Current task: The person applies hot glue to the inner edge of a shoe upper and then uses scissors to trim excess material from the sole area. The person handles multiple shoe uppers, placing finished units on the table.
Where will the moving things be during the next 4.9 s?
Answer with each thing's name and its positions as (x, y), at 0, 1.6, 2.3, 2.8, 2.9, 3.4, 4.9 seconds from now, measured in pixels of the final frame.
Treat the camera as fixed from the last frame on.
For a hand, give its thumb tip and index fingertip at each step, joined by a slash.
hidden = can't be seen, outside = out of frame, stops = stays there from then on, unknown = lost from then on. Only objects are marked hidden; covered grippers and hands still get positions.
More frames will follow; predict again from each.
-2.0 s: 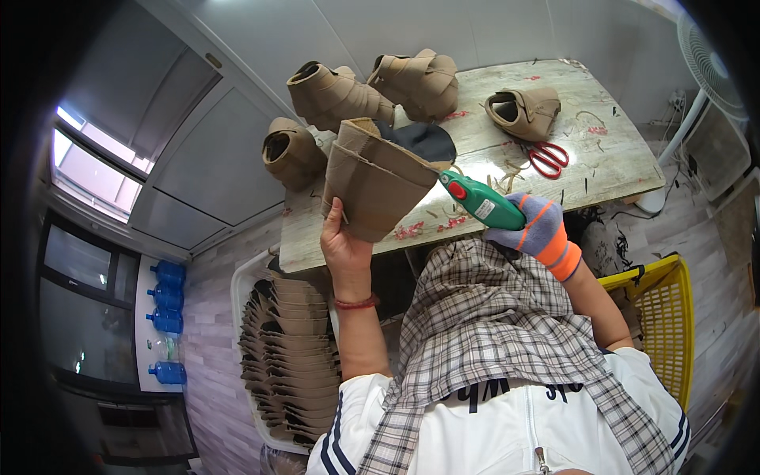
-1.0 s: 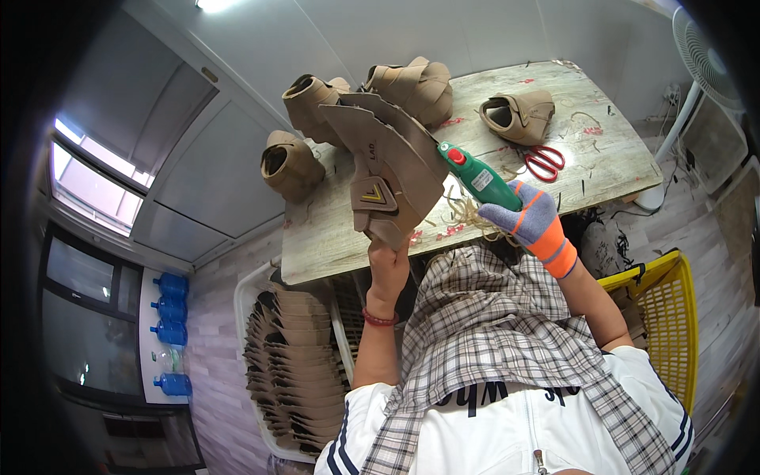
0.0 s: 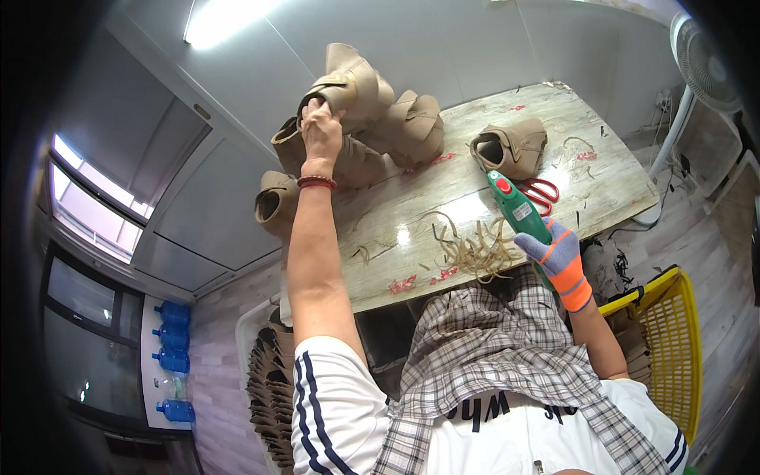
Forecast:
green electric cutter: (520, 211) (488, 251) (500, 221) (524, 203) (537, 201) (580, 199) (544, 217)
tan shoe upper: (349, 90) (374, 127) (374, 127) (374, 127) (374, 127) hidden hidden
tan shoe upper: hidden (404, 206) (416, 186) (427, 178) (390, 132) (372, 103) (372, 103)
tan shoe upper: (511, 148) (511, 148) (511, 148) (511, 148) (511, 148) (516, 147) (403, 189)
left hand: (342, 109)/(332, 102) (366, 209)/(376, 191) (432, 244)/(427, 236) (401, 238)/(402, 218) (389, 190)/(374, 166) (493, 173)/(487, 153) (393, 188)/(393, 185)
right hand: (514, 238)/(524, 231) (484, 287)/(500, 255) (494, 252)/(507, 239) (519, 228)/(525, 224) (534, 223)/(538, 220) (572, 216)/(574, 222) (535, 241)/(548, 236)

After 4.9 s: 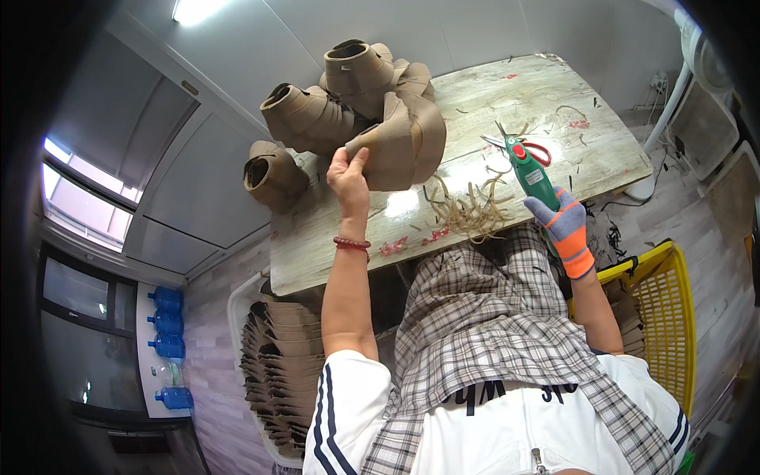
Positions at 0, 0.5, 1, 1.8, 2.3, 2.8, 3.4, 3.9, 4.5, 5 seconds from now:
green electric cutter: (532, 177) (519, 180) (493, 200) (487, 204) (474, 206) (466, 193) (482, 175) (479, 184) (488, 205) (465, 237)
tan shoe upper: (386, 150) (346, 139) (350, 174) (376, 175) (378, 169) (371, 166) (387, 162) (387, 159) (348, 233) (344, 241)
tan shoe upper: (427, 137) (449, 168) stops
left hand: (376, 151)/(376, 148) (313, 137)/(317, 129) (293, 175)/(302, 162) (324, 176)/(331, 165) (331, 188)/(333, 165) (376, 209)/(363, 182) (394, 221)/(394, 211) (397, 230)/(399, 228) (306, 242)/(312, 222) (306, 249)/(314, 232)
right hand: (523, 201)/(536, 197) (511, 205)/(531, 192) (493, 226)/(513, 202) (489, 235)/(509, 207) (472, 239)/(492, 207) (461, 234)/(479, 205) (477, 210)/(492, 202) (477, 222)/(487, 210) (485, 238)/(502, 209) (477, 261)/(489, 232)

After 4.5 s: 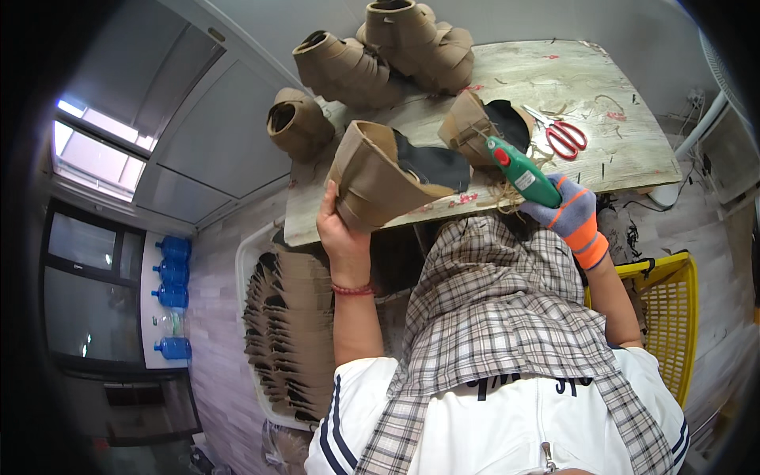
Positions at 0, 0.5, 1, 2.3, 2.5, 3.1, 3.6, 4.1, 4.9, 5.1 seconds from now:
green electric cutter: (524, 176) (495, 203) (519, 182) (555, 182) (551, 183) (584, 142) (566, 163) (545, 183) (540, 167) (544, 160)
tan shoe upper: (386, 176) (372, 190) (358, 160) (383, 161) stops
tan shoe upper: (483, 128) (483, 128) (483, 128) (471, 110) (472, 111) (478, 110) (429, 146) (422, 149) (431, 113) (439, 107)
left hand: (330, 189)/(340, 168) (327, 199)/(338, 182) (352, 168)/(352, 159) (431, 142)/(428, 125) (442, 146)/(433, 129) (479, 170)/(475, 159) (367, 134)/(380, 124) (365, 142)/(369, 136) (389, 127)/(393, 107) (408, 134)/(407, 112)
right hand: (518, 208)/(537, 182) (506, 231)/(522, 203) (514, 216)/(532, 191) (528, 224)/(546, 205) (525, 224)/(540, 206) (543, 185)/(551, 182) (548, 202)/(570, 178) (535, 219)/(554, 196) (515, 211)/(533, 183) (518, 204)/(532, 179)

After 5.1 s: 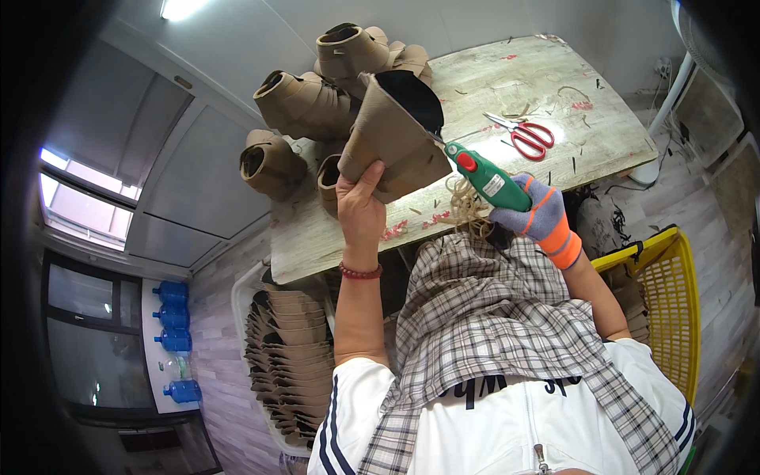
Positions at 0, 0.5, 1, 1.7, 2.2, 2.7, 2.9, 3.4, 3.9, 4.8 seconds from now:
green electric cutter: (489, 180) (579, 141) (589, 135) (587, 159) stops
red-handled scissors: (524, 135) (524, 135) (524, 135) (517, 141) (475, 238) (466, 276) (464, 276) (470, 270) (449, 277) (533, 245)
tan shoe upper: (393, 137) (483, 166) (411, 289) (412, 281) (452, 301) (446, 297) (443, 297) (445, 295) (443, 294) (444, 300)
left hand: (371, 165)/(368, 143) (474, 181)/(459, 171) (386, 329)/(364, 314) (339, 289)/(355, 285) (398, 321)/(405, 310) (413, 292)/(417, 278) (412, 291)/(419, 279) (413, 288)/(419, 276) (410, 296)/(413, 284) (399, 326)/(403, 311)
right hand: (490, 216)/(502, 188) (570, 149)/(595, 153) (588, 142)/(605, 141) (535, 142)/(540, 135) (508, 235)/(505, 217) (502, 272)/(493, 257) (502, 270)/(494, 257) (505, 264)/(500, 252) (490, 262)/(485, 248) (547, 257)/(551, 265)

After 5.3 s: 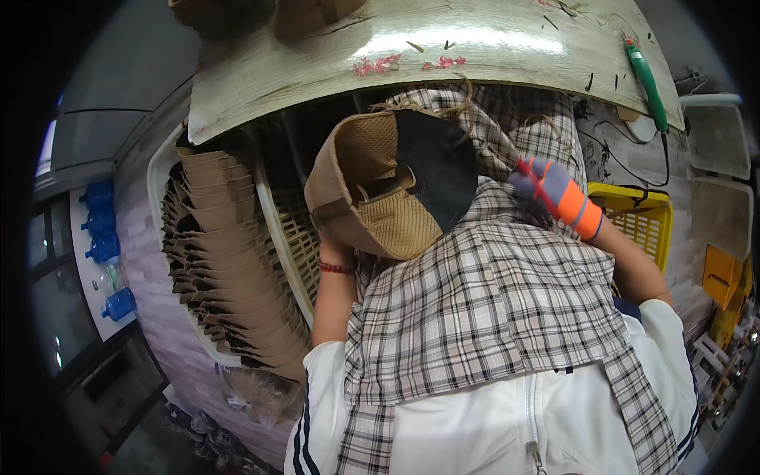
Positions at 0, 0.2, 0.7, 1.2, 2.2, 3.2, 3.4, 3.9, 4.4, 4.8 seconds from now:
red-handled scissors: (518, 164) (551, 123) (458, 190) (454, 199) (427, 183) (424, 197) (425, 196) (432, 187) (424, 168) (416, 170)
left hand: (327, 177)/(332, 155) (327, 184)/(334, 169) (361, 224)/(358, 205) (368, 226)/(362, 207) (366, 224)/(366, 211) (369, 232)/(368, 215) (370, 232)/(369, 215) (358, 218)/(357, 204) (322, 184)/(339, 168) (326, 183)/(336, 165)
right hand: (511, 177)/(517, 182) (525, 141)/(523, 154) (478, 195)/(473, 174) (473, 204)/(469, 184) (447, 187)/(448, 171) (437, 234)/(462, 192) (435, 235)/(464, 195) (449, 195)/(476, 198) (416, 184)/(464, 201) (420, 186)/(462, 195)

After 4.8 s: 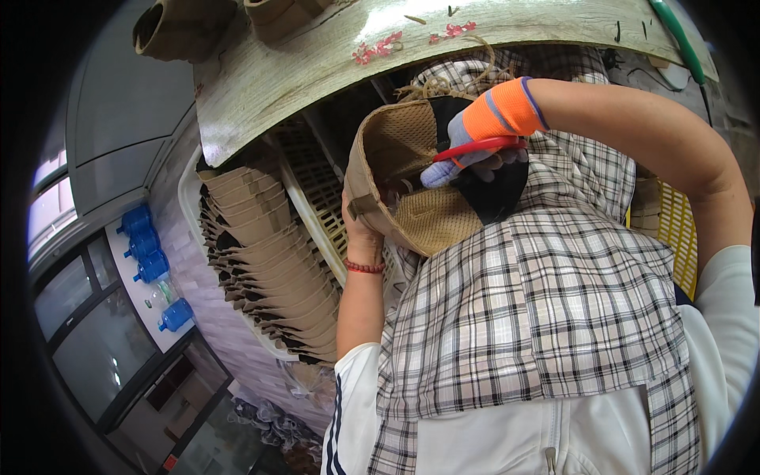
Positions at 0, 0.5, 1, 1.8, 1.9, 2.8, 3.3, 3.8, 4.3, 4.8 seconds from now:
red-handled scissors: (442, 156) (486, 160) (479, 143) (530, 145) (532, 138) (534, 143) (541, 107) (476, 124) (492, 120) (507, 123)
tan shoe upper: (287, 17) (287, 17) (287, 17) (287, 17) (287, 17) (252, 4) (420, 144) (428, 148) (431, 148) (422, 160)
tan shoe upper: (429, 175) (430, 167) (432, 164) (399, 25) outside outside stops
left hand: (354, 177)/(362, 156) (378, 157)/(378, 139) (375, 159)/(380, 142) (353, 63)/(375, 25) outside (209, 9)/outside (354, 146)/(352, 122) (374, 150)/(376, 139) (367, 149)/(373, 129) (360, 173)/(366, 152)
right hand: (449, 172)/(496, 176) (488, 137)/(532, 198) (481, 145)/(524, 170) (532, 170)/(539, 162) (532, 161)/(534, 156) (528, 161)/(529, 153) (553, 124)/(555, 101) (499, 127)/(495, 101) (511, 130)/(508, 106) (523, 135)/(520, 110)

